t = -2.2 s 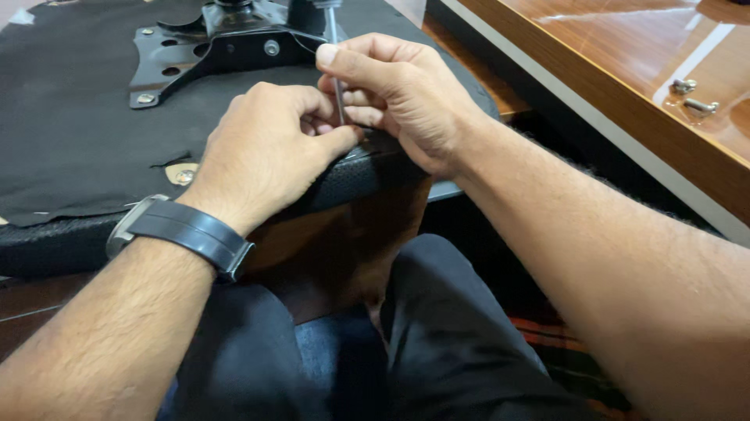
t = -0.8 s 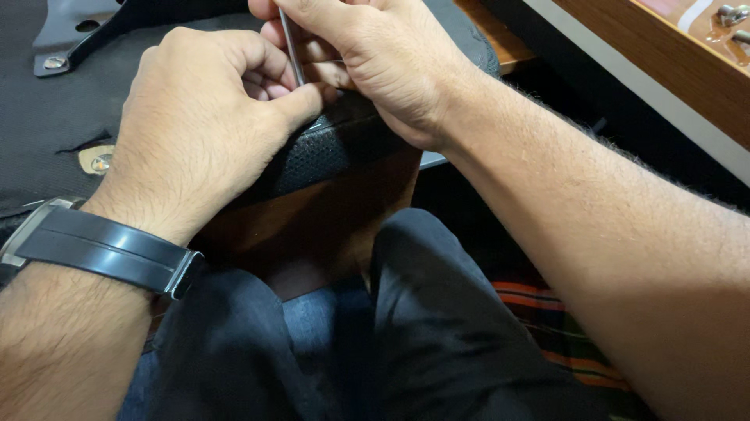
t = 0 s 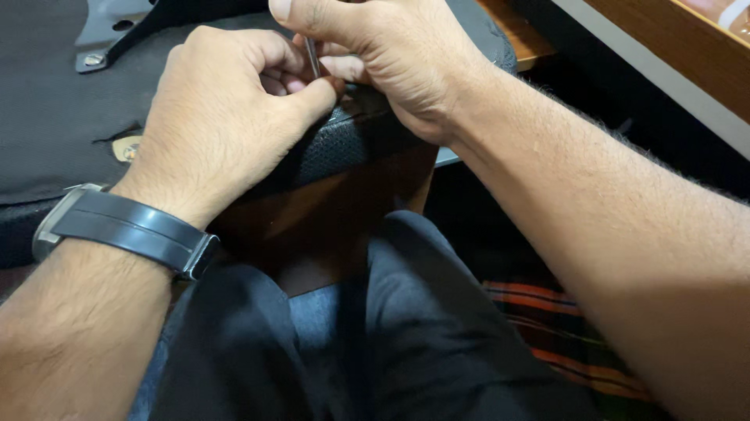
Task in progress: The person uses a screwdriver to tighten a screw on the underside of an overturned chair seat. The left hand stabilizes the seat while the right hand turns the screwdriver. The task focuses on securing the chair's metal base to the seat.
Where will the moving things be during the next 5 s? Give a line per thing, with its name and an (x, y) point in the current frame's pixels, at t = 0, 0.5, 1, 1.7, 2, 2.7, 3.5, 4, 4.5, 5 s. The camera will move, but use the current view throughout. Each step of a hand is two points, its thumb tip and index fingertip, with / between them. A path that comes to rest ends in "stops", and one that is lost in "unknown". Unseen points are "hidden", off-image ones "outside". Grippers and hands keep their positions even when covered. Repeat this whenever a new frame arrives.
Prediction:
teal-handled screwdriver: (312, 49) (299, 36) (304, 47) (298, 36) (292, 34) (297, 35) outside (300, 46) outside outside
right hand: (291, 22)/(301, 42) outside/(278, 30) (272, 5)/(287, 39) (280, 1)/(282, 42) (280, 9)/(273, 38) (279, 5)/(302, 56) (264, 13)/(280, 48) (272, 8)/(278, 44) (284, 6)/(298, 41) (279, 5)/(282, 34)

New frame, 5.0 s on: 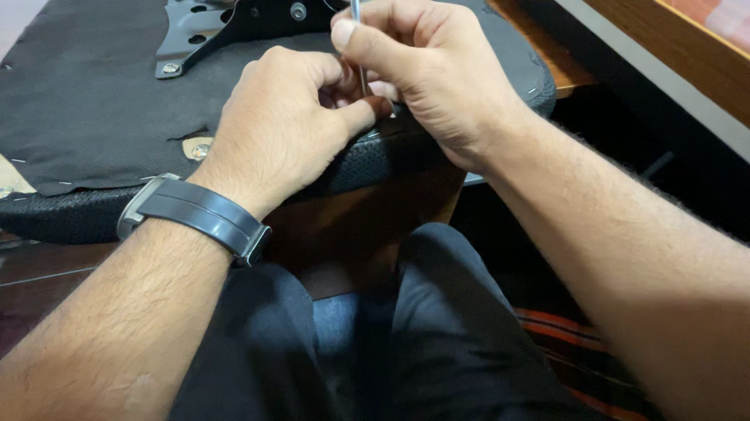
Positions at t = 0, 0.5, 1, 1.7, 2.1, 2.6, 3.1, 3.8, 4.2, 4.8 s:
teal-handled screwdriver: (355, 14) (350, 5) (349, 7) (356, 7) (355, 8) (342, 5) (348, 15) (362, 56) (357, 30) outside
right hand: (340, 31)/(339, 56) (355, 23)/(344, 45) (344, 28)/(348, 45) (350, 26)/(352, 48) (349, 26)/(343, 38) (356, 26)/(340, 48) (341, 34)/(349, 54) (348, 20)/(351, 57) (365, 16)/(336, 33) (356, 8)/(329, 23)

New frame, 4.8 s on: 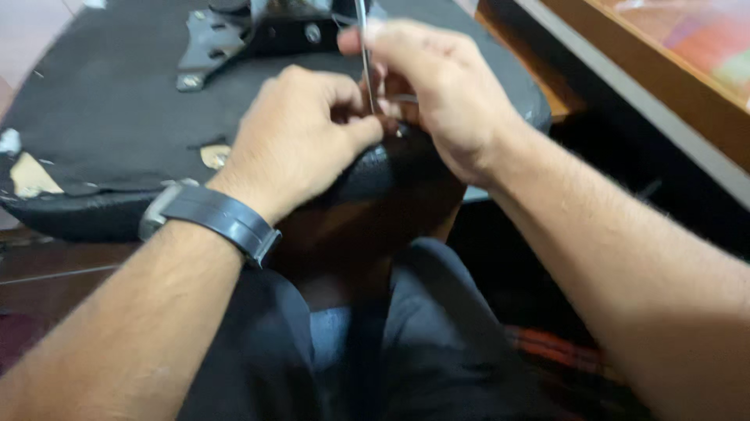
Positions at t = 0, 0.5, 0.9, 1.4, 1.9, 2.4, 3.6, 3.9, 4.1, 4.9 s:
teal-handled screwdriver: (362, 23) (375, 32) (359, 28) (335, 43) (347, 32) (357, 31) (363, 41) (366, 25) (363, 37) (359, 28)
left hand: (386, 121)/(366, 122) (386, 124)/(377, 118) (386, 127)/(372, 129) (383, 126)/(360, 133) (380, 119)/(367, 124) (383, 127)/(381, 122) (388, 123)/(385, 129) (389, 126)/(377, 129) (388, 122)/(388, 122) (391, 117)/(385, 125)
right hand: (375, 37)/(348, 49) (365, 59)/(377, 62) (363, 51)/(352, 70) (338, 69)/(358, 81) (348, 56)/(346, 61) (371, 62)/(355, 68) (375, 37)/(346, 60) (364, 40)/(367, 60) (383, 37)/(354, 59) (367, 40)/(345, 61)

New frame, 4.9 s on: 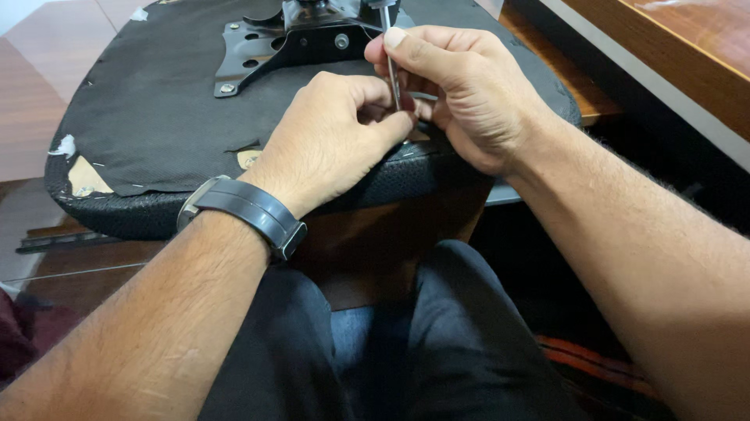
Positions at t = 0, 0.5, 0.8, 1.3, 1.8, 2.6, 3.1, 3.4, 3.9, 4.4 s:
left hand: (415, 114)/(409, 122) (410, 119)/(407, 104) (410, 120)/(405, 105) (417, 116)/(397, 125) (409, 119)/(399, 116) (408, 125)/(393, 127) (412, 127)/(396, 121) (414, 124)/(405, 115) (409, 127)/(394, 125) (414, 129)/(396, 119)
right hand: (393, 38)/(370, 59) (390, 47)/(400, 57) (388, 47)/(404, 57) (392, 36)/(396, 55) (383, 45)/(380, 62) (398, 35)/(383, 56) (394, 40)/(388, 52) (384, 53)/(383, 51) (402, 44)/(388, 58) (394, 44)/(385, 51)

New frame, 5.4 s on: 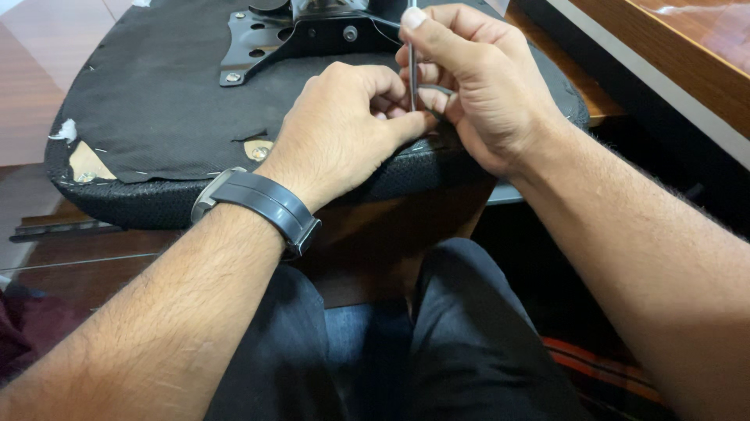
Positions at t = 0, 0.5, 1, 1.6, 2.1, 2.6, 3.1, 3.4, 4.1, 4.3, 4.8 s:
teal-handled screwdriver: (412, 35) (412, 20) (407, 35) (414, 27) (412, 34) (405, 32) (411, 47) (405, 26) (403, 26) (400, 37) (406, 33)
right hand: (409, 15)/(407, 39) (404, 29)/(413, 52) (414, 25)/(398, 46) (412, 29)/(394, 45) (424, 19)/(389, 41) (425, 34)/(394, 49) (412, 29)/(387, 38) (398, 41)/(399, 59) (400, 43)/(404, 54) (409, 35)/(387, 38) (416, 33)/(388, 46)

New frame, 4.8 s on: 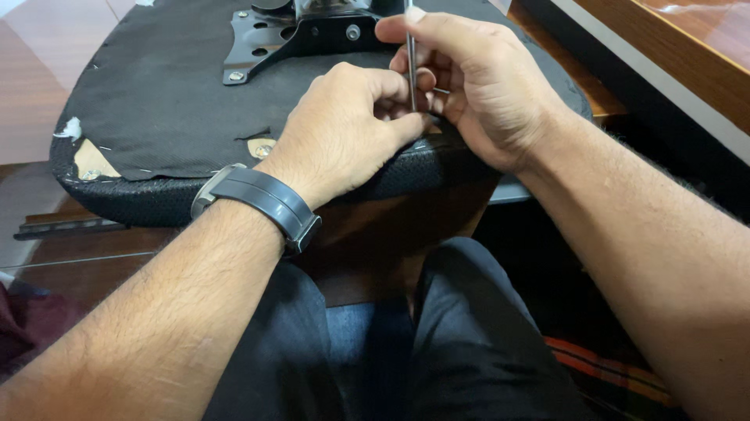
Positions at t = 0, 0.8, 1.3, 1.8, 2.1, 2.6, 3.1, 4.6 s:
teal-handled screwdriver: (410, 29) (410, 17) (410, 8) (403, 12) (408, 12) (411, 16) stops
right hand: (420, 29)/(392, 43) (413, 33)/(400, 43) (414, 29)/(396, 39) (405, 42)/(414, 50) (408, 28)/(402, 43) (402, 38)/(409, 48) (400, 39)/(405, 44) (408, 36)/(415, 32)

